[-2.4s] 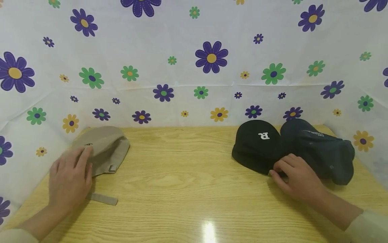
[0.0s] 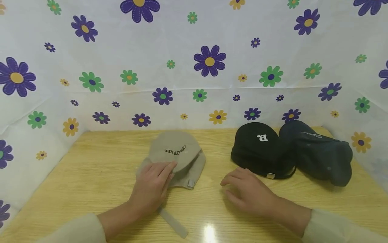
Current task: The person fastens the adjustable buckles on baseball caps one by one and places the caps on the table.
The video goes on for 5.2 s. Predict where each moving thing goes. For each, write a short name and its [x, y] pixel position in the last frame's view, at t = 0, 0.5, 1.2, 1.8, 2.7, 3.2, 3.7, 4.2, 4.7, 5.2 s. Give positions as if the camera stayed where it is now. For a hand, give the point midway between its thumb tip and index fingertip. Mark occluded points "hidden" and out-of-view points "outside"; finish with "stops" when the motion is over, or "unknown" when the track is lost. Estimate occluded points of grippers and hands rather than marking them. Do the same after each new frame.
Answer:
beige baseball cap: [173, 159] [198, 160] [198, 163] stops
left hand: [171, 164] [195, 168] [204, 197] [206, 234] [207, 221] [204, 210] [200, 202] [196, 197] stops
right hand: [216, 184] [207, 186] [205, 190] [205, 188] [208, 192] [205, 191] [206, 189] stops

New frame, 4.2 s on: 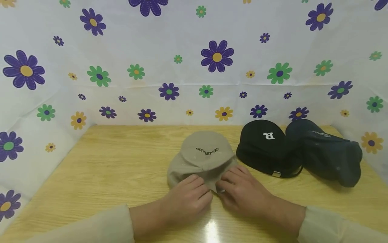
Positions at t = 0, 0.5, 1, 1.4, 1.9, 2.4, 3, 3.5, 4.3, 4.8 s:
left hand: [202, 193] [204, 192] [203, 191] [203, 187] [202, 187] [205, 185] stops

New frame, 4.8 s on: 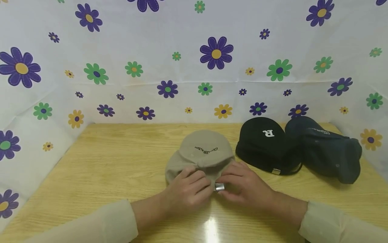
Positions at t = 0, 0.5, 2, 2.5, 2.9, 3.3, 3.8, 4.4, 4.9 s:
right hand: [210, 183] [209, 185] [210, 183] [210, 187] [213, 187] [213, 187] [212, 190] [217, 189] [208, 192]

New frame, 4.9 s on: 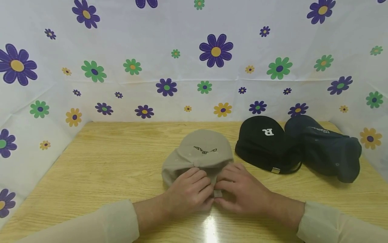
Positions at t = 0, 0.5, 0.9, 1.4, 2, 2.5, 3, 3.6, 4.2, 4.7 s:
right hand: [208, 191] [207, 189] [207, 189] [209, 189] [207, 191] [208, 191] [208, 190] [212, 191] [216, 190] [219, 190]

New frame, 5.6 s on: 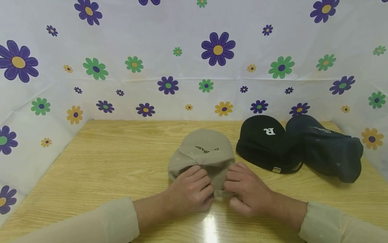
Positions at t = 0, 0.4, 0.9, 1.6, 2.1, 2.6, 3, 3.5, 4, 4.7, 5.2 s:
right hand: [227, 190] [231, 188] [220, 182] [208, 191] [209, 190] [210, 189] [211, 190] stops

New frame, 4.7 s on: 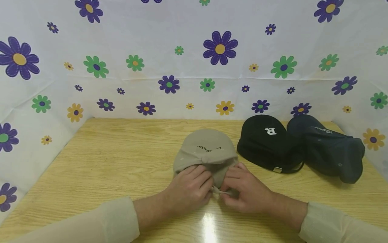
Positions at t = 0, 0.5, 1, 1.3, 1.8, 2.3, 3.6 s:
beige baseball cap: [206, 158] [205, 158] [205, 158] [206, 159] [207, 160] [207, 158] [208, 146]
left hand: [203, 180] [201, 180] [205, 184] [207, 185] [208, 183] [208, 180] [201, 172]
right hand: [216, 189] [214, 189] [207, 189] [207, 189] [210, 186] [211, 180] [215, 174]

